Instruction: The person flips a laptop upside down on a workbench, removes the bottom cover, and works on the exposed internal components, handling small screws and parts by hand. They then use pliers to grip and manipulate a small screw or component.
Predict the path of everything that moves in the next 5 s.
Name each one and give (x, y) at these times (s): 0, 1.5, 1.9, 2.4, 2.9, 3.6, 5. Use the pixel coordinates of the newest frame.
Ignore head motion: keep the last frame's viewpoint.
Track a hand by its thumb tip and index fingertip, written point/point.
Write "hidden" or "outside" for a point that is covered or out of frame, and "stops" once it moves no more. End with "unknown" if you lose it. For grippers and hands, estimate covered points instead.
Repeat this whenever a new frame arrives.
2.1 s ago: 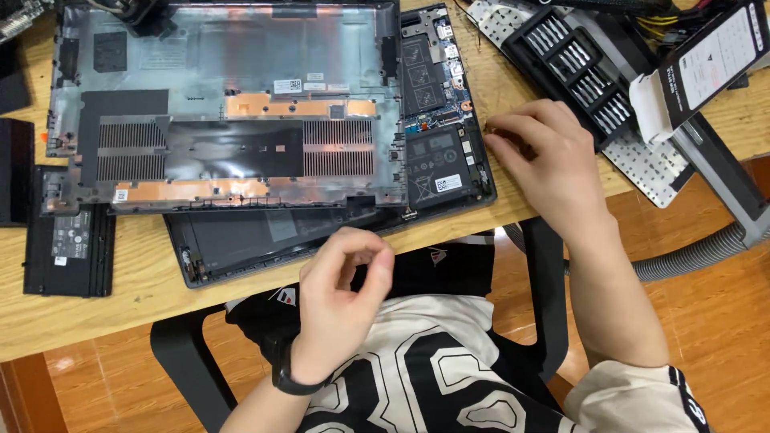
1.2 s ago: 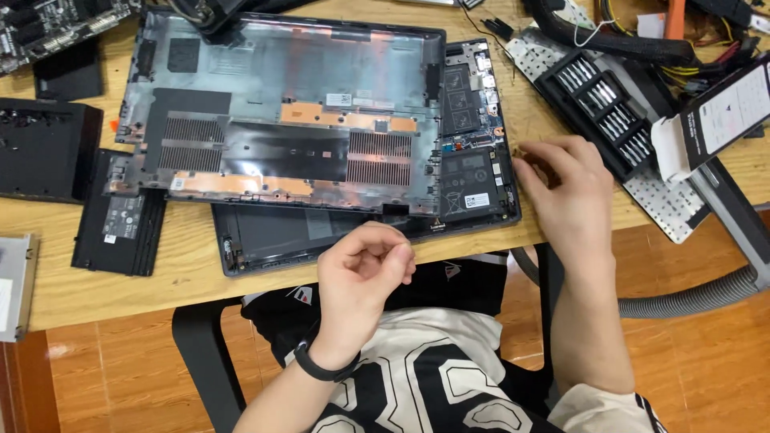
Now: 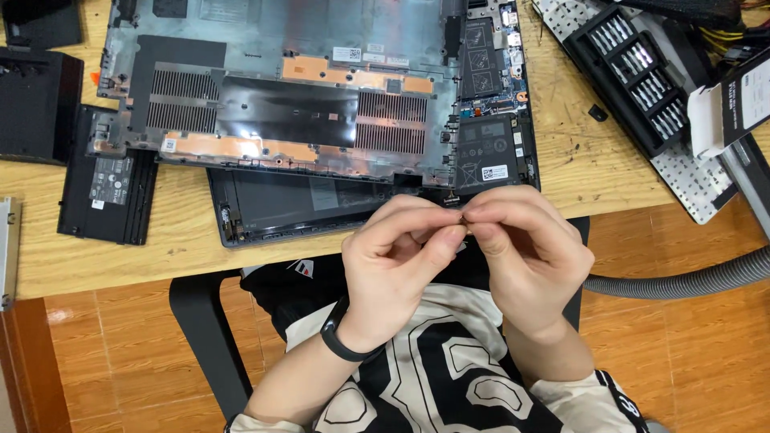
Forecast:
tiny brass threaded insert: (464, 220) (463, 217) (461, 222) (458, 225) (448, 224) (452, 225) (456, 235)
left hand: (455, 236)/(455, 217) (451, 231)/(450, 206) (445, 235)/(448, 213) (439, 223)/(453, 224) (434, 223)/(444, 218) (441, 230)/(446, 227) (437, 232)/(449, 234)
right hand: (469, 219)/(477, 211) (467, 208)/(474, 206) (465, 212)/(481, 205) (473, 223)/(482, 218) (476, 228)/(478, 228) (452, 227)/(471, 213) (475, 245)/(476, 235)

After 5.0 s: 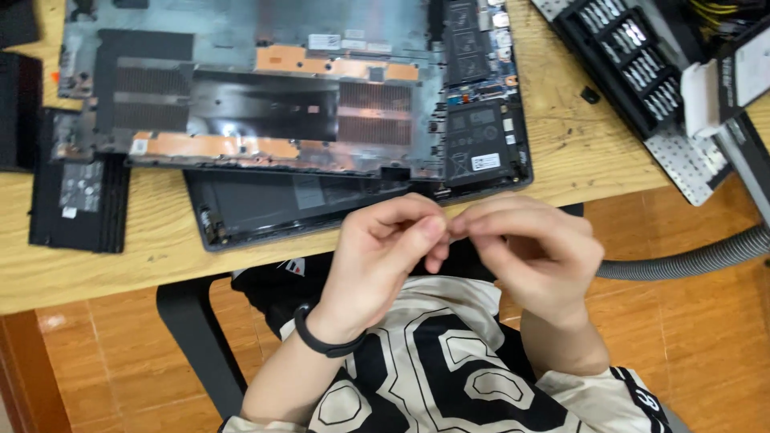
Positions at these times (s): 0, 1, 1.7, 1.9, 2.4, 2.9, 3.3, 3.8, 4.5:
left hand: (430, 223)/(442, 225) (442, 231)/(450, 228) (442, 231)/(446, 225) (440, 224)/(449, 218) (446, 232)/(455, 220) (442, 230)/(454, 222) (440, 249)/(447, 238) stops
right hand: (469, 236)/(470, 226) (463, 216)/(465, 207) (462, 225)/(461, 211) (462, 219)/(462, 205) (468, 217)/(473, 205) (465, 217)/(473, 205) (455, 240)/(464, 225) (458, 236)/(465, 220) (451, 237)/(460, 224)

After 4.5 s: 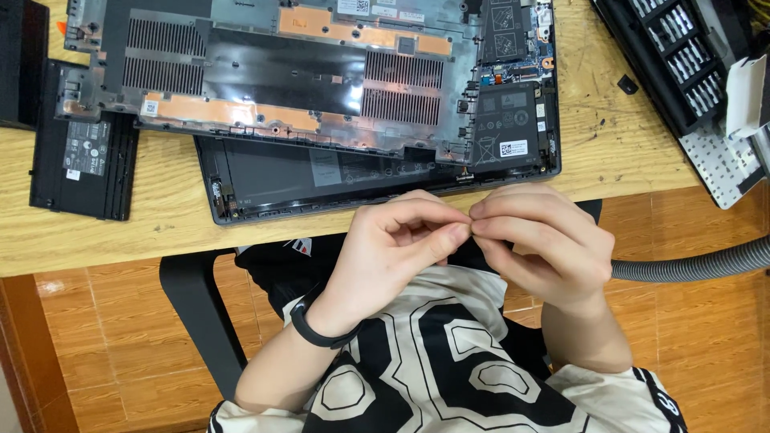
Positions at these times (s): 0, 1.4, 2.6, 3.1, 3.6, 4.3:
left hand: (457, 233)/(467, 223) (464, 245)/(470, 235) (465, 236)/(472, 220) (466, 234)/(466, 210) (453, 233)/(460, 226) (456, 209)/(459, 214)
right hand: (471, 226)/(483, 212) (488, 238)/(489, 223) (481, 226)/(495, 215) (477, 216)/(490, 207) (465, 226)/(483, 214) (574, 98)/(590, 88)

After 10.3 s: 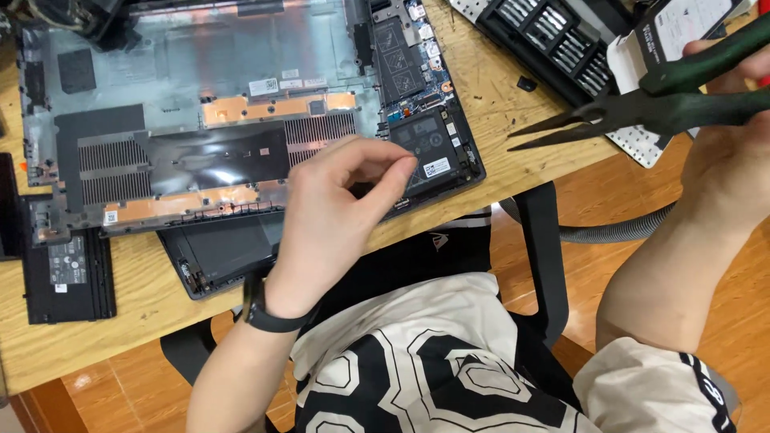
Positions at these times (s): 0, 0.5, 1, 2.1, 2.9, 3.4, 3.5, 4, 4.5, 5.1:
green-handled needle-nose pliers: (650, 103) (610, 108) (523, 230) (513, 231) (524, 207) (533, 198) (534, 197) (539, 190) (548, 192) (607, 174)
tiny brass threaded insert: hidden hidden hidden hidden (386, 236) (384, 226) (383, 226) (396, 211) (405, 214) (508, 153)
left hand: (406, 167)/(403, 159) (472, 186)/(472, 175) (504, 276)/(491, 263) (361, 231)/(376, 220) (353, 236)/(358, 207) (364, 232)/(363, 196) (364, 232)/(363, 196) (366, 224)/(362, 197) (370, 224)/(366, 197) (385, 165)/(381, 132)
right hand: (756, 130)/(724, 86) (732, 125)/(682, 93) (716, 246)/(697, 191) (517, 262)/(510, 238) (519, 216)/(548, 206) (526, 202)/(550, 195) (533, 200)/(556, 196) (561, 202)/(565, 185) (567, 200)/(564, 176) (614, 198)/(633, 194)

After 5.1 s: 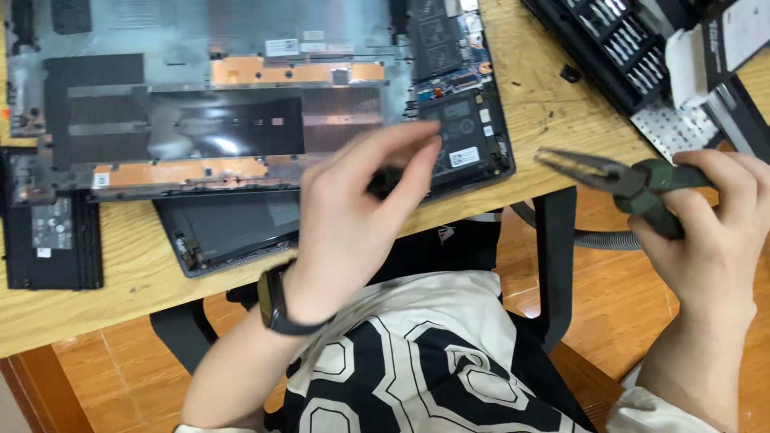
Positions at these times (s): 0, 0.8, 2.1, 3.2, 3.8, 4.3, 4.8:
green-handled needle-nose pliers: (640, 186) (650, 173) (519, 182) (502, 197) (505, 203) stops
tiny brass threaded insert: (538, 154) (557, 126) (420, 177) (399, 196) (398, 207) (396, 206) (388, 215)
tiny dark screw: hidden hidden (397, 186) (385, 202) hidden hidden (369, 222)
left hand: (427, 150)/(425, 114) (520, 86)/(515, 92) (375, 194)/(379, 173) (380, 216)/(374, 202) (379, 221)/(373, 204) (372, 220)/(361, 204) (363, 233)/(356, 205)
right hand: (642, 213)/(666, 210) (650, 209)/(674, 200) (519, 207)/(542, 191) (506, 221)/(518, 199) (513, 234)/(520, 207) stops

